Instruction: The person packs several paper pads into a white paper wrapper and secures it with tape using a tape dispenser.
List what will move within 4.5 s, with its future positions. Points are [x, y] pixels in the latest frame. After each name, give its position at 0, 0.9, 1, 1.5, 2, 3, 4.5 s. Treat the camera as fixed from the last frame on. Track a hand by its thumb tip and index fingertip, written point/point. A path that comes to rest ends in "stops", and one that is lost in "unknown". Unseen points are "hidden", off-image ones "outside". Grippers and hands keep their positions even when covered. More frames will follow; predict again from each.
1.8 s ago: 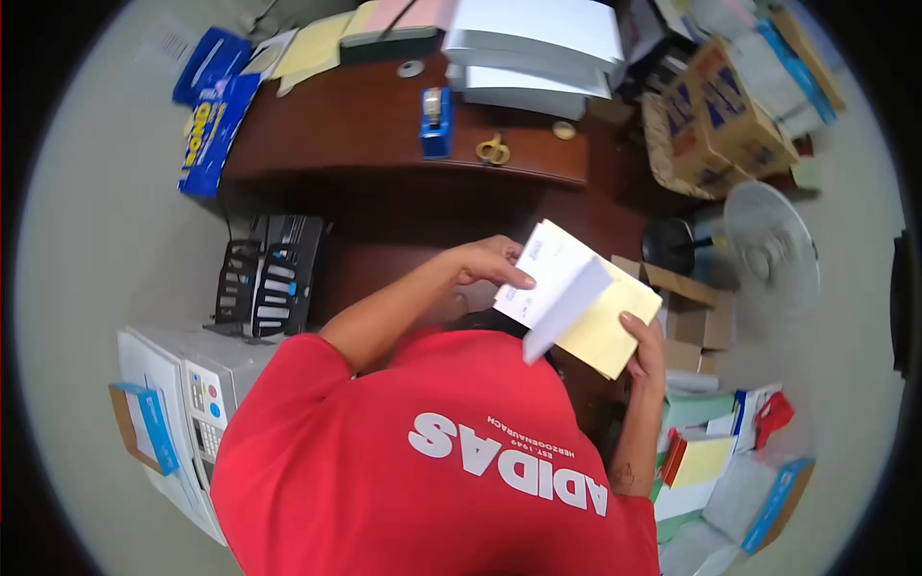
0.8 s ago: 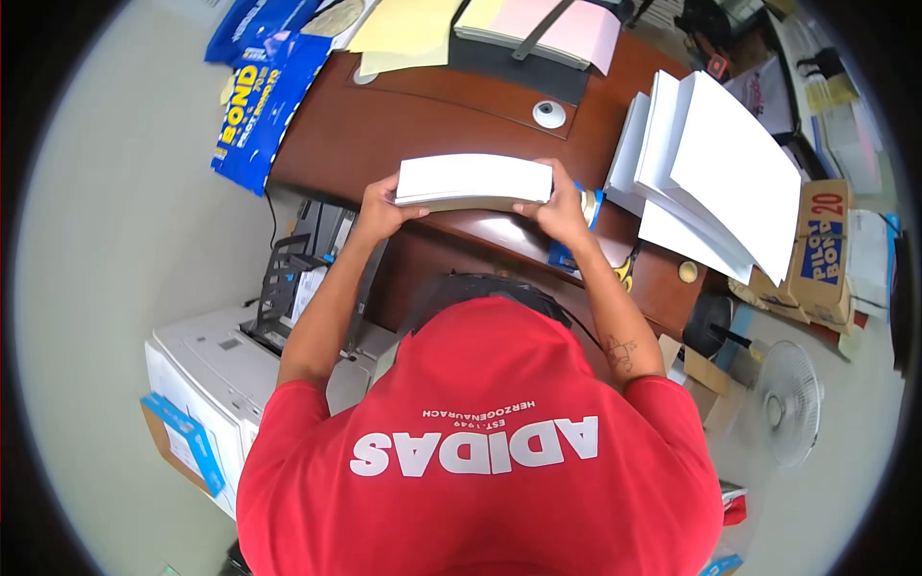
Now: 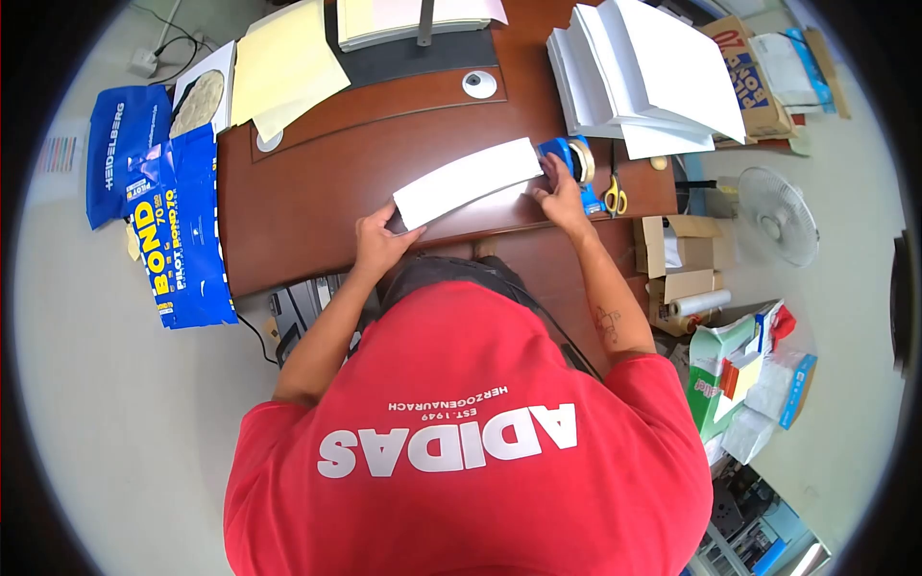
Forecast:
stack of yellow and white paper pads: [467, 184] [487, 165] [500, 164] [513, 155] [528, 147] stops
left hand: [421, 227]/[410, 197] [475, 210]/[467, 197] [495, 205]/[490, 196] [496, 250]/[478, 248] [219, 240]/[193, 232] [219, 243]/[212, 242] [141, 241]/[132, 246]
right hand: [533, 192]/[548, 153] [512, 121]/[510, 109] [516, 118]/[515, 102] [510, 100]/[503, 64] [454, 186]/[461, 166] [463, 185]/[474, 168] [470, 188]/[476, 167]

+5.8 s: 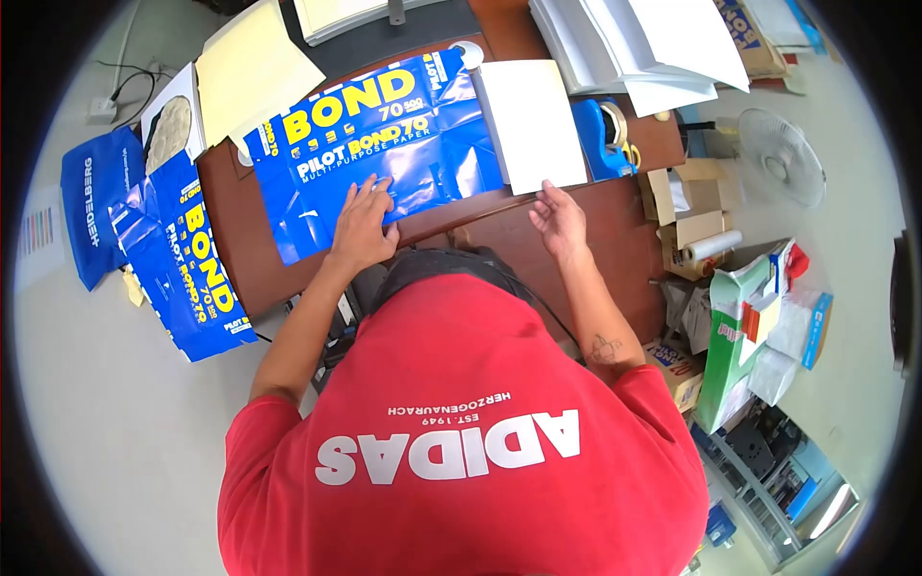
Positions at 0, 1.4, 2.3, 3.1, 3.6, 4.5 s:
loose white paper sheet: [689, 36] [724, 75] [686, 96] [687, 84] stops
left hand: [389, 224]/[386, 209] [410, 227]/[402, 199] stops
right hand: [547, 183]/[545, 187] [761, 121]/[751, 84] [707, 133]/[703, 108] [486, 237]/[486, 225] unknown

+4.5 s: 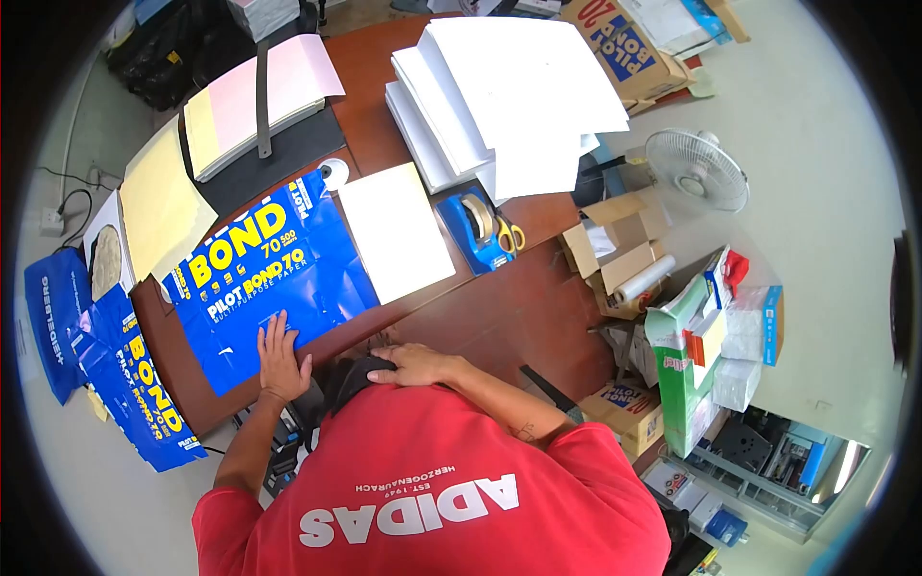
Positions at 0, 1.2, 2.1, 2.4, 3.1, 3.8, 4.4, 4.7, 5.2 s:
left hand: [305, 357]/[293, 332] [307, 356]/[295, 330] [339, 352]/[349, 358] [362, 376]/[373, 353] [355, 373]/[367, 350] [354, 369]/[363, 368] stops
right hand: [371, 377]/[376, 353] [391, 385]/[371, 356] [384, 342]/[384, 355] [391, 345]/[379, 344] [393, 353]/[374, 342] [383, 352]/[380, 364] [393, 378]/[374, 336] [391, 370]/[369, 336] [386, 378]/[377, 330]

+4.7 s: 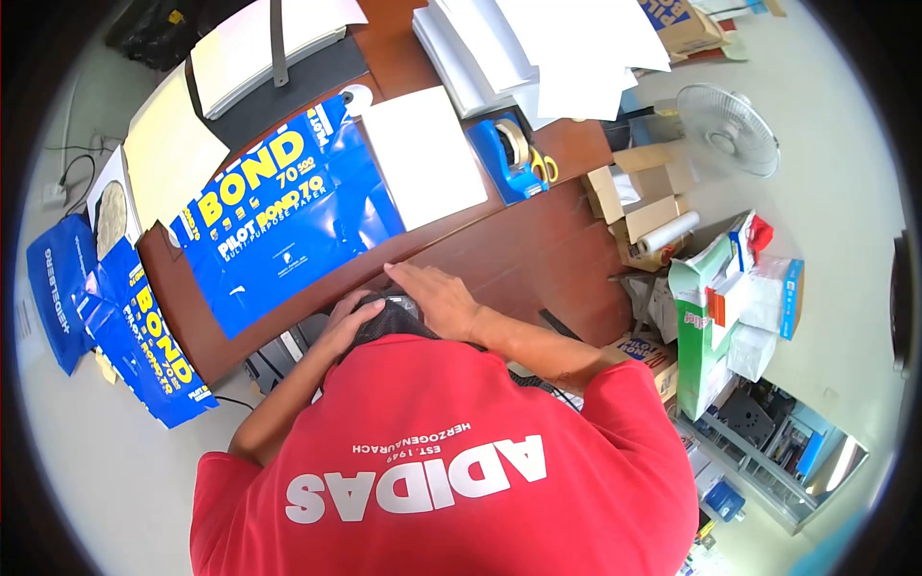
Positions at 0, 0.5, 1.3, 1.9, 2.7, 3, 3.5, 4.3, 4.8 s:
left hand: [378, 302]/[380, 298] [374, 303]/[380, 301] [384, 295]/[382, 297] [385, 336]/[374, 289] [382, 326]/[362, 286] [383, 340]/[369, 288] unknown
right hand: [415, 301]/[393, 263] [409, 309]/[402, 257] [396, 310]/[397, 254] [407, 335]/[397, 256] [418, 320]/[407, 251] [413, 325]/[391, 263] [428, 328]/[408, 268] [448, 231]/[455, 212] [441, 189]/[474, 166]

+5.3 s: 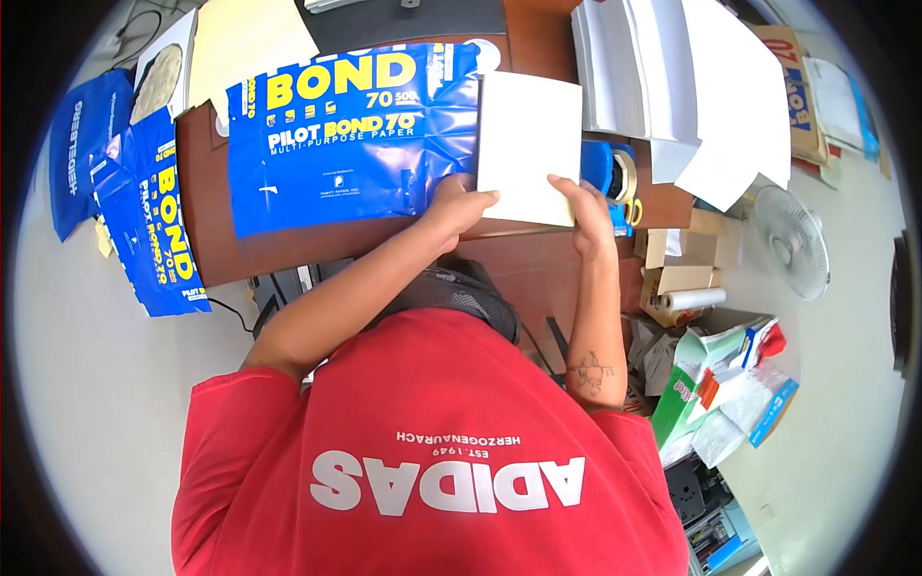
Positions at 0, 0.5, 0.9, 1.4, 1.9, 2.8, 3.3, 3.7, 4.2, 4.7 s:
stack of yellow and white paper pads: [529, 148] [530, 161] [494, 163] [344, 137] [355, 157] stops
blue Pilot Bond paper wrapper with white reverse: [353, 138] [353, 138] [353, 138] [353, 138] [353, 138] [360, 161] [362, 156] stops
left hand: [500, 192]/[492, 186] [510, 212]/[509, 203] [458, 221]/[465, 194] [321, 179]/[325, 170] [337, 205]/[341, 192] [355, 243]/[310, 190] [339, 229]/[312, 176] [334, 226]/[315, 179] [295, 184]/[294, 149] [273, 138]/[317, 117]
right hand: [551, 175]/[556, 179] [566, 200]/[579, 186] [538, 215]/[548, 188] [369, 166]/[373, 161] [387, 184]/[391, 172] [409, 217]/[406, 162] [398, 217]/[400, 169] [398, 216]/[403, 176] [404, 139]/[429, 110] [361, 99]/[405, 87]

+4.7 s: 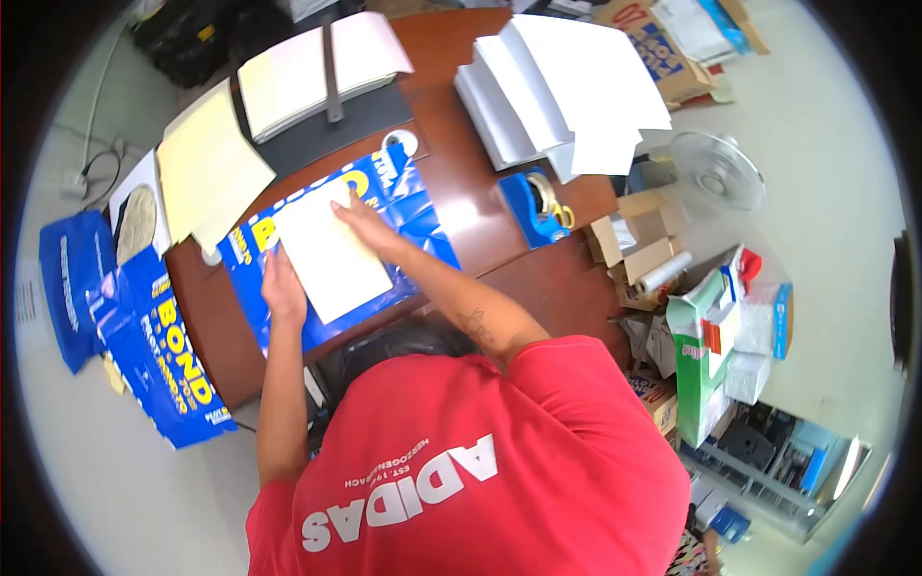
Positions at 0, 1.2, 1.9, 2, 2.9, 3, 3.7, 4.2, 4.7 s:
left hand: [266, 249]/[294, 227] [256, 314]/[257, 315] [301, 283]/[277, 256] [320, 274]/[303, 240] [340, 265]/[330, 236] [337, 257]/[330, 228] [332, 336]/[320, 336] [326, 342]/[323, 342] [326, 308]/[316, 287]
right hand: [327, 203]/[354, 187] [430, 238]/[432, 223] [364, 265]/[351, 218] [344, 278]/[334, 228] [356, 259]/[336, 216] [355, 256]/[334, 227] [360, 278]/[338, 236] [350, 291]/[335, 236] [369, 296]/[341, 236]

